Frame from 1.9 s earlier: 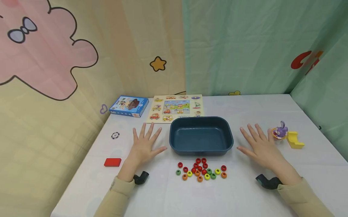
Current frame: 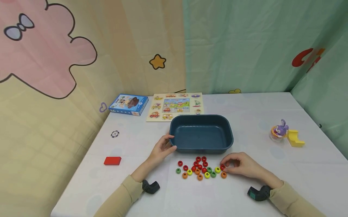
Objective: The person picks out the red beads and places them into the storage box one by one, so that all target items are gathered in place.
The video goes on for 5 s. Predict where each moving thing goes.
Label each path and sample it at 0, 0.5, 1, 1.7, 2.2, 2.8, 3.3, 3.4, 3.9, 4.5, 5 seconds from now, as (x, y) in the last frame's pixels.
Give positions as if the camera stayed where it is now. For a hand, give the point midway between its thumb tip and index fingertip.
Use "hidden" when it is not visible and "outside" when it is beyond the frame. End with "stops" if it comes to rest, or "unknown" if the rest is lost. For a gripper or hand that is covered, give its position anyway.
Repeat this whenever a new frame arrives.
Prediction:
red bead: (222, 167) (203, 127) (181, 126) (180, 131) stops
red bead: (204, 159) (204, 159) (204, 159) (204, 159) (204, 159) (204, 159) (205, 159) (205, 156) (187, 124) (184, 130) (185, 131)
right hand: (223, 168) (203, 129) (180, 127) (181, 125) (205, 157) (204, 160) (205, 161) (205, 158) (188, 126) (183, 131) (183, 126)

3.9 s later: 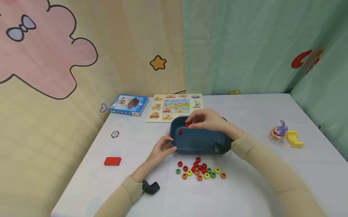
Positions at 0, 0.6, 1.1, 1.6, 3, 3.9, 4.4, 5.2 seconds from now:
red bead: (187, 125) (184, 130) stops
red bead: (204, 166) (204, 166) (204, 166) (204, 166) (203, 165) (191, 125) (189, 131) (189, 132)
right hand: (187, 126) (183, 132) (183, 127) (202, 155) (202, 166) (191, 125) (187, 131) (197, 140)

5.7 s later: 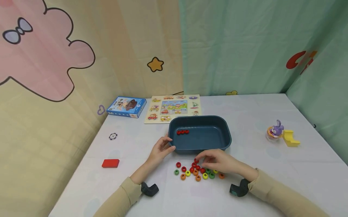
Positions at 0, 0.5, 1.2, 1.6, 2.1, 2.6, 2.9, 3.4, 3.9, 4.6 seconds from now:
red bead: (196, 160) (196, 160) (198, 155) (193, 127) (192, 130) (191, 132) stops
right hand: (199, 164) (195, 162) (198, 156) (193, 128) (190, 130) (189, 130) (193, 127) (202, 169) (200, 170) (201, 167)

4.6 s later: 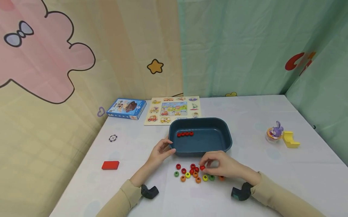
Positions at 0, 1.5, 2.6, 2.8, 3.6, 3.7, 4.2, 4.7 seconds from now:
red bead: (202, 168) (195, 133) stops
red bead: (197, 169) (197, 169) (197, 169) (197, 169) (197, 168) (196, 165) (182, 133) (178, 138)
right hand: (201, 168) (192, 132) (196, 170) (196, 171) (195, 171) (195, 167) (180, 133) (176, 139)

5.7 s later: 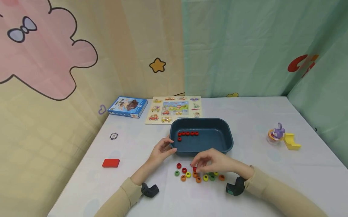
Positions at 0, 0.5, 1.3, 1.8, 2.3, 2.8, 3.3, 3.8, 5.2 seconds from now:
red bead: (195, 169) (194, 169) (189, 139) (183, 134) stops
red bead: (192, 165) (192, 165) (192, 165) (192, 165) (192, 165) (192, 165) (192, 165) (192, 165) (186, 133)
right hand: (194, 169) (193, 171) (189, 141) (182, 135) (182, 139) (182, 138) (193, 138) (192, 168) (183, 134)

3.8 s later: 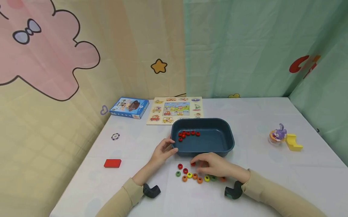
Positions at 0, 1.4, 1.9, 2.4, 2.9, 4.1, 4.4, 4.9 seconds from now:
red bead: (193, 164) (187, 133) (187, 138) stops
red bead: (185, 171) (185, 171) (185, 171) (185, 171) (185, 171) (189, 168) (189, 136) (189, 132)
right hand: (193, 168) (184, 134) (184, 139) (186, 148) (182, 174) (186, 168) (187, 139) (187, 132)

